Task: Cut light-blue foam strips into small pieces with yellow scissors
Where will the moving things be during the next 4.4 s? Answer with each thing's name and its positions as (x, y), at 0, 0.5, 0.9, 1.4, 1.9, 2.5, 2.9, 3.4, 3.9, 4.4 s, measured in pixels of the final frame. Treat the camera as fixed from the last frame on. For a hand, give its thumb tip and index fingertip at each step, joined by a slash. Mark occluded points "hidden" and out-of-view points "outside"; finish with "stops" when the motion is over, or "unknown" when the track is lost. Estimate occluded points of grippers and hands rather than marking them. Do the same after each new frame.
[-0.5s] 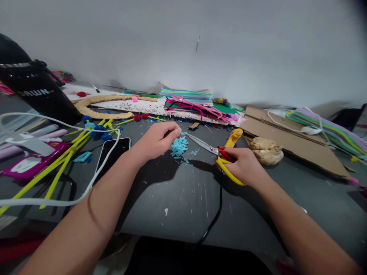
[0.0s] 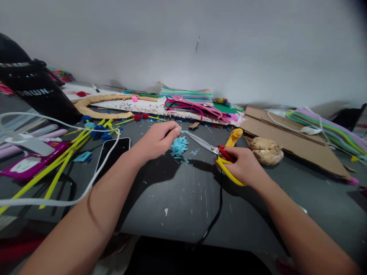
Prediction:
yellow and red scissors: (220, 154) (220, 154) (221, 152) (220, 154) (221, 153) (220, 154) (222, 150) (227, 152) (226, 153) (228, 170)
left hand: (181, 130)/(174, 139) (181, 130)/(176, 140) (181, 130)/(176, 140) (181, 130)/(177, 140) (182, 131)/(178, 138) (181, 131)/(178, 138) (181, 133)/(177, 138) (178, 134)/(170, 142) (170, 119)/(170, 130) (170, 113)/(170, 117)
right hand: (219, 162)/(225, 164) (221, 162)/(227, 164) (220, 162)/(227, 163) (220, 162)/(227, 164) (220, 162)/(227, 164) (219, 162)/(226, 164) (218, 159)/(228, 162) (228, 160)/(233, 160) (228, 161)/(232, 162) (230, 183)/(234, 179)

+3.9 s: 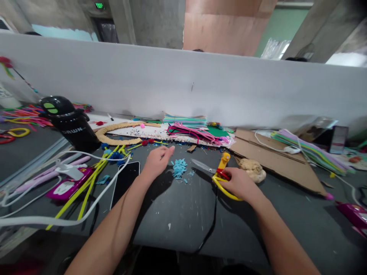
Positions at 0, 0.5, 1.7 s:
yellow and red scissors: (217, 174) (219, 189) (219, 192)
left hand: (172, 150)/(172, 157) (172, 147)/(172, 147) (167, 175)/(175, 175)
right hand: (218, 181)/(222, 182) (220, 201)/(224, 197) (221, 199)/(227, 194)

